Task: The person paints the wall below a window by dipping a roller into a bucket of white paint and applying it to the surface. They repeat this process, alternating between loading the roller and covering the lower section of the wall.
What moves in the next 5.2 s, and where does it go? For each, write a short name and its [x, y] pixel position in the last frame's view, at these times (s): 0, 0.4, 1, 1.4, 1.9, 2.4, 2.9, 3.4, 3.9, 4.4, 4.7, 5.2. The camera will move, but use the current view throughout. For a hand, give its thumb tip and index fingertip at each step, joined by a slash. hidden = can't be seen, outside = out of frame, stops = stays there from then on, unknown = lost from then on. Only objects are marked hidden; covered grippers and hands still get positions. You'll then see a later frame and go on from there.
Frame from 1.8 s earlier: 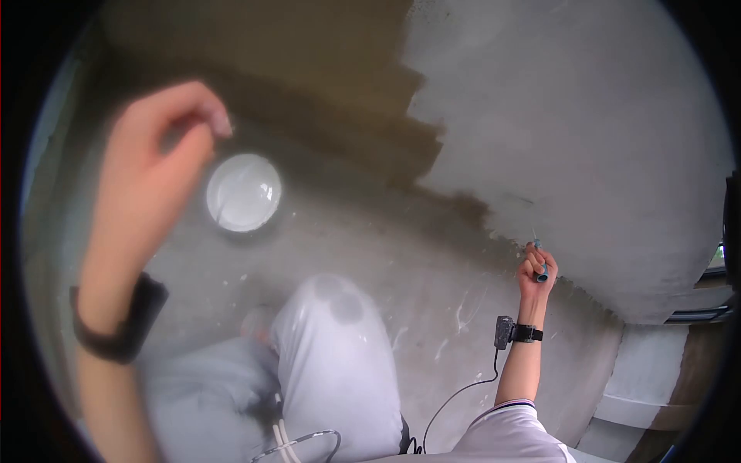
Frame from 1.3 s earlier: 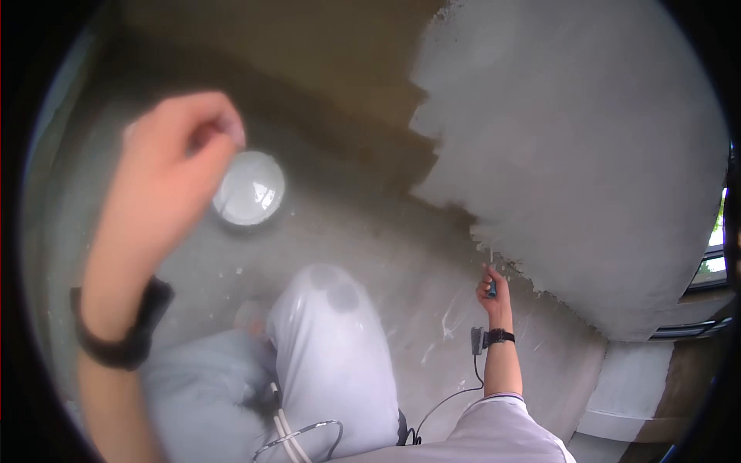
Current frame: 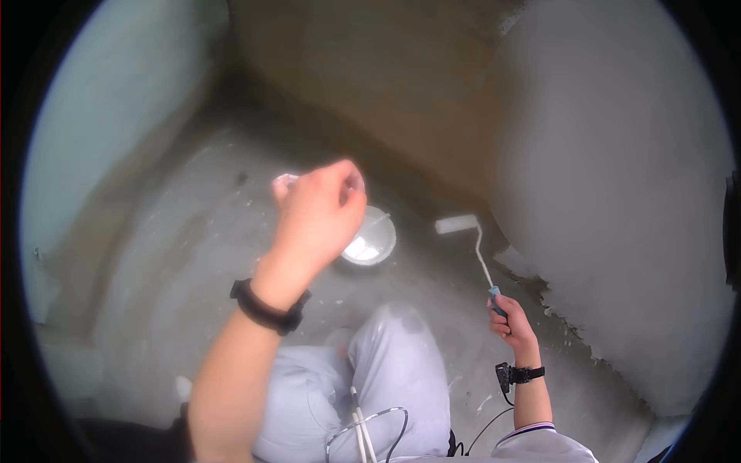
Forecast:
small paint roller with blue handle: [480, 257] [402, 255] [396, 257] [393, 260] [401, 258] [399, 260] [398, 262] [411, 257] [407, 259] [499, 276] [534, 270] [509, 264]
left hand: [350, 194]/[354, 193] [303, 198]/[306, 199] [279, 203]/[287, 206] [283, 208]/[291, 208] [289, 223]/[295, 223] [294, 232]/[300, 231] [296, 233]/[302, 231] [305, 220]/[310, 210] [301, 216]/[302, 203] [304, 205]/[297, 184] [320, 211]/[311, 189] [333, 210]/[324, 186]
right hand: [499, 295]/[492, 305] [428, 284]/[423, 291] [409, 279]/[411, 280] [409, 282]/[417, 274] [419, 296]/[420, 294] [415, 296]/[412, 294] [415, 299]/[412, 299] [424, 296]/[422, 294] [420, 295]/[416, 297] [489, 311]/[483, 315] [525, 287]/[519, 292] [503, 279]/[501, 281]

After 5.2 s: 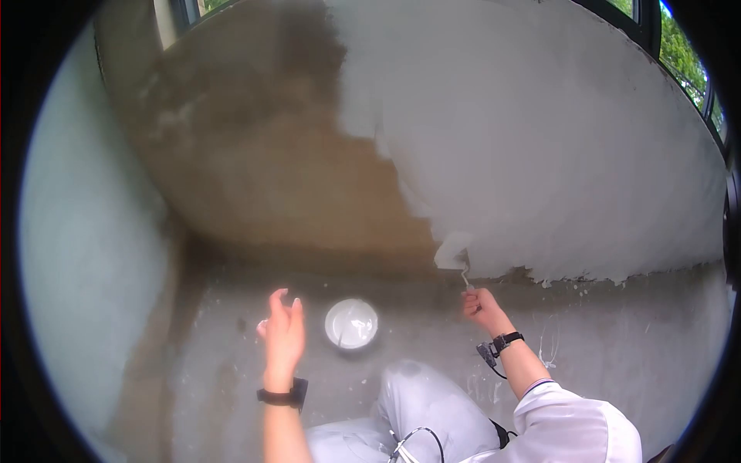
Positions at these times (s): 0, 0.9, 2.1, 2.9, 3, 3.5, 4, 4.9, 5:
small paint roller with blue handle: [464, 277] [475, 276] [439, 275] [432, 270] [425, 277] [432, 235] [418, 282] [414, 288] [415, 289]
left hand: [296, 304]/[286, 293] [304, 308]/[291, 293] [302, 314]/[289, 294] [301, 316]/[289, 296] [304, 318]/[293, 298] [294, 308]/[282, 287] [291, 312]/[279, 291] [285, 322]/[284, 317] [283, 326]/[282, 322]
right hand: [468, 290]/[467, 293] [487, 284]/[482, 288] [439, 277]/[443, 277] [441, 266]/[435, 269] [431, 273]/[426, 275] [452, 246]/[440, 248] [418, 281]/[419, 283] [416, 286]/[420, 288] [418, 290]/[421, 292]

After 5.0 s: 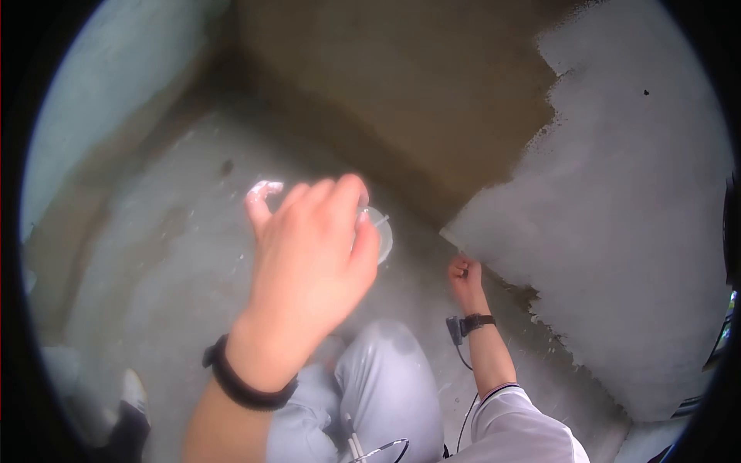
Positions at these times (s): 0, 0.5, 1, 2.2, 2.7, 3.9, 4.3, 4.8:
small paint roller with blue handle: [460, 251] [577, 206] [484, 253] [564, 335] [531, 308] [520, 306] [512, 299] [496, 291]
left hand: [354, 222]/[354, 212] [455, 161]/[451, 149] [511, 199]/[519, 169] [499, 265]/[511, 235] [529, 282]/[538, 257] [487, 202]/[495, 150] [487, 190]/[495, 141] [456, 185]/[460, 118]
right hand: [461, 254]/[465, 259] [615, 225]/[596, 216] [493, 258]/[488, 262] [555, 354]/[557, 353] [513, 332]/[518, 329] [502, 326]/[507, 323] [495, 323]/[497, 322] [474, 313]/[481, 309]

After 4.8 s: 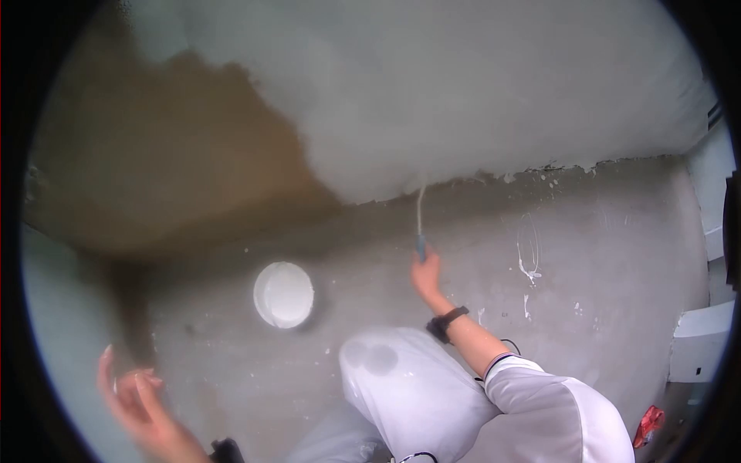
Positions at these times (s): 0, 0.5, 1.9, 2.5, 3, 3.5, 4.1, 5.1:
small paint roller with blue handle: [419, 213] [421, 213] [417, 215] [500, 196] [483, 194] [492, 192] [502, 187] [472, 216]
left hand: [135, 377]/[106, 343] [133, 378]/[105, 344] [146, 396]/[117, 362] [155, 383]/[123, 353] [161, 383]/[128, 355] [159, 386]/[129, 359] [158, 378]/[130, 350] [140, 413]/[123, 391]
right hand: [416, 253]/[421, 241] [440, 248]/[442, 233] [440, 241]/[438, 225] [496, 220]/[496, 216] [474, 217]/[476, 216] [494, 205]/[493, 208] [519, 196]/[515, 198] [504, 246]/[500, 251]

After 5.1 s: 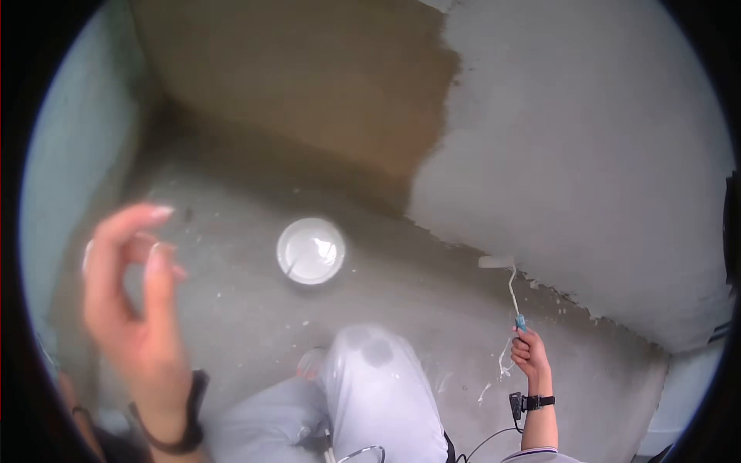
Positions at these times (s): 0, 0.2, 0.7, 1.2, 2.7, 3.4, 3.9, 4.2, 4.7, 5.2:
small paint roller with blue handle: [513, 293] [430, 289] [322, 287] [334, 291] [347, 288] [351, 275] [408, 258] [474, 111] [468, 151] [474, 131]
left hand: [155, 258]/[158, 215] [164, 270]/[168, 238] [128, 258]/[119, 235] [137, 252]/[137, 254] [162, 266]/[146, 234] [170, 274]/[152, 240] [163, 273]/[148, 241] [153, 280]/[144, 249] [139, 208]/[138, 176] [199, 236]/[198, 203]
right hand: [521, 329]/[515, 331] [455, 334]/[449, 339] [337, 310]/[341, 315] [350, 319]/[354, 316] [373, 319]/[371, 332] [377, 314]/[372, 326] [428, 309]/[410, 329] [486, 182]/[444, 201] [466, 204]/[443, 225] [459, 190]/[442, 181]

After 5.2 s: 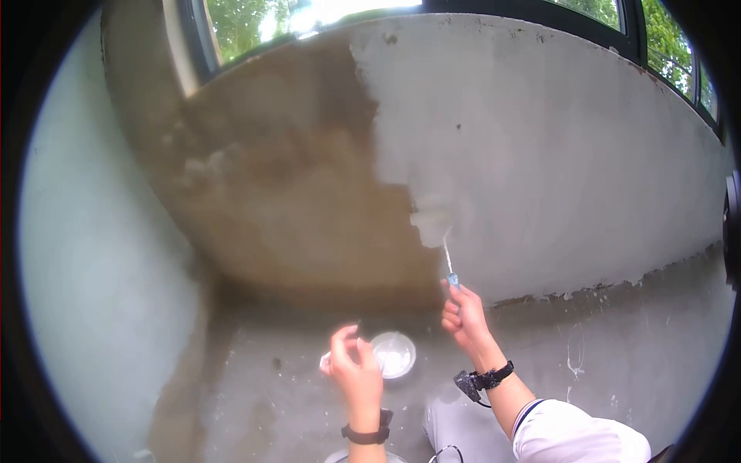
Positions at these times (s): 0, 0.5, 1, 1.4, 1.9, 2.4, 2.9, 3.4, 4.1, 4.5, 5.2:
small paint roller with blue handle: [448, 255] [432, 271] [431, 290] [436, 267] [430, 295] [416, 288] [404, 280] [390, 264] [411, 253] [414, 281] [409, 265]
left hand: [360, 345]/[355, 334] [364, 312]/[366, 305] [349, 312]/[353, 307] [364, 305]/[368, 300] [357, 303]/[361, 299] [407, 307]/[410, 308] [406, 299]/[404, 306] [391, 303]/[401, 309] [416, 300]/[422, 307] [418, 315]/[427, 321] [411, 305]/[420, 313]
right hand: [453, 285]/[445, 284] [444, 281]/[438, 285] [439, 279]/[443, 284] [453, 267]/[443, 269] [438, 288]/[437, 289] [413, 299]/[418, 301] [407, 295]/[407, 296] [393, 292]/[390, 287] [413, 276]/[408, 280] [409, 296]/[408, 308] [409, 282]/[405, 294]

